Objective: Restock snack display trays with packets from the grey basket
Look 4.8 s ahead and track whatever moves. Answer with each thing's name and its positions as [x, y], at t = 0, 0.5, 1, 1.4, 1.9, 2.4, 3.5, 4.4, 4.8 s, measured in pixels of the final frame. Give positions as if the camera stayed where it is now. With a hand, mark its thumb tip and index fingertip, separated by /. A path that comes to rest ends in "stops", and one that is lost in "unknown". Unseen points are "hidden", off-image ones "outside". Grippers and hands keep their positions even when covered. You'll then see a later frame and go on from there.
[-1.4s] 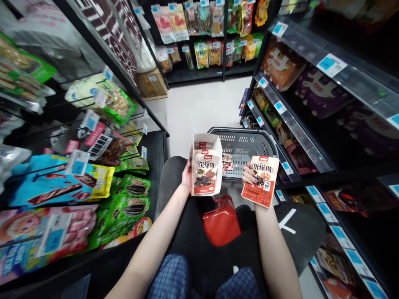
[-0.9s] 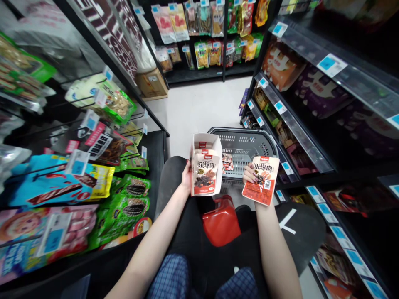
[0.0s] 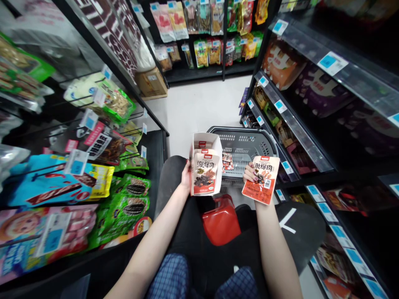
cream and red snack packet: [261, 179] [259, 173] [255, 186] [228, 161] stops
cream and red snack packet: [205, 172] [205, 172] [205, 173] [206, 173] [209, 176] [214, 176] [244, 172] [282, 182] [280, 182]
cream and red snack packet: hidden hidden hidden hidden hidden [205, 167] [205, 174] stops
right hand: [251, 166]/[256, 167] [255, 165]/[257, 165] [261, 180]/[264, 178] [250, 166]/[249, 163] [220, 173]/[223, 162] [226, 175]/[226, 173] [251, 162]/[248, 163] [275, 164]/[268, 174] [275, 161]/[269, 172]

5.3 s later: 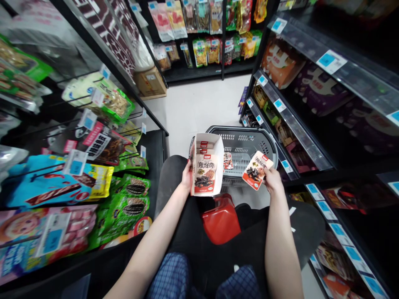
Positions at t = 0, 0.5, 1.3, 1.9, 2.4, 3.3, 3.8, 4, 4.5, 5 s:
cream and red snack packet: [257, 170] [239, 184] [234, 173] [228, 160] stops
cream and red snack packet: [205, 174] [205, 174] [208, 177] [214, 178] [242, 166] [241, 166] [261, 175] [270, 178] [270, 178] [252, 168]
right hand: [262, 167]/[262, 167] [240, 181]/[241, 177] [217, 175]/[222, 160] [221, 178]/[222, 178] [252, 159]/[250, 159] [239, 167]/[243, 160] [261, 161]/[250, 164] [269, 163]/[248, 165] [263, 163]/[261, 168] [257, 166]/[257, 165]

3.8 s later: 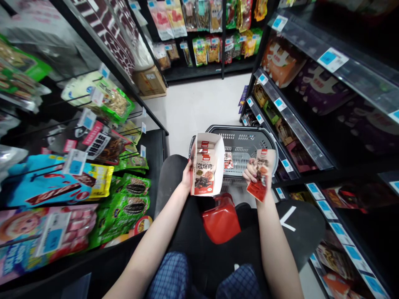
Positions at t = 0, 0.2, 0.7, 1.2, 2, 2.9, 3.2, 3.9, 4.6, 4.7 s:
cream and red snack packet: [261, 174] [270, 178] [270, 177] [252, 168] [229, 160] stops
cream and red snack packet: [204, 175] [205, 175] [204, 175] [205, 175] [203, 175] [211, 178] [238, 159] [242, 164] [256, 165] [267, 174]
right hand: [261, 160]/[250, 164] [269, 163]/[248, 165] [264, 163]/[261, 168] [257, 166]/[257, 164] [245, 163]/[243, 162] [220, 172]/[222, 172] [251, 159]/[249, 154] [243, 163]/[246, 158] [258, 160]/[255, 164] [264, 161]/[257, 169]

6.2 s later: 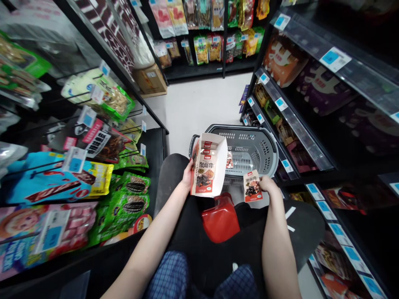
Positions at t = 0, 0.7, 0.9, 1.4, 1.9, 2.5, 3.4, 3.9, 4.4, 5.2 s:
cream and red snack packet: [252, 186] hidden hidden hidden [231, 160] stops
cream and red snack packet: [205, 176] [208, 178] [209, 181] [214, 180] [252, 175] [252, 164] [249, 164] [276, 173] [281, 174] [258, 170]
right hand: [256, 180]/[256, 180] [228, 168]/[227, 160] [215, 175]/[218, 161] [227, 173]/[227, 174] [256, 165]/[260, 160] [252, 164]/[256, 155] [246, 167]/[251, 159] [276, 163]/[263, 172] [276, 164]/[266, 173] [266, 168]/[265, 170]

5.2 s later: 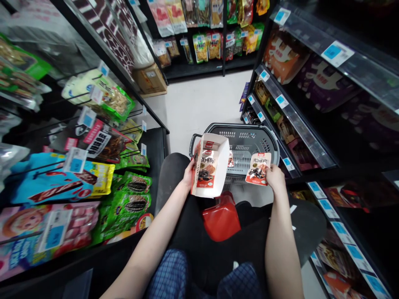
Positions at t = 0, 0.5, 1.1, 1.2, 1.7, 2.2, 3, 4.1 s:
white cardboard snack display box: [210, 165] [209, 165] [211, 168] [213, 172] [216, 177] [213, 170] [206, 161] [208, 161]
cream and red snack packet: [259, 169] [230, 159] hidden hidden hidden hidden hidden hidden
bunch of cream and red snack packets: [207, 169] [206, 168] [209, 172] [212, 176] [213, 177] [213, 179] [235, 165] [243, 167]
left hand: [195, 159]/[207, 160] [194, 159]/[207, 159] [198, 161]/[209, 160] [200, 163]/[210, 163] [206, 167]/[215, 167] [198, 161]/[211, 162] [192, 157]/[207, 157] [192, 157]/[206, 158]
right hand: [266, 167]/[266, 168] [250, 159]/[248, 158] [217, 174]/[219, 157] [216, 176]/[222, 158] [223, 175]/[219, 171] [223, 177]/[220, 177] [246, 159]/[243, 155] [247, 162]/[250, 155]

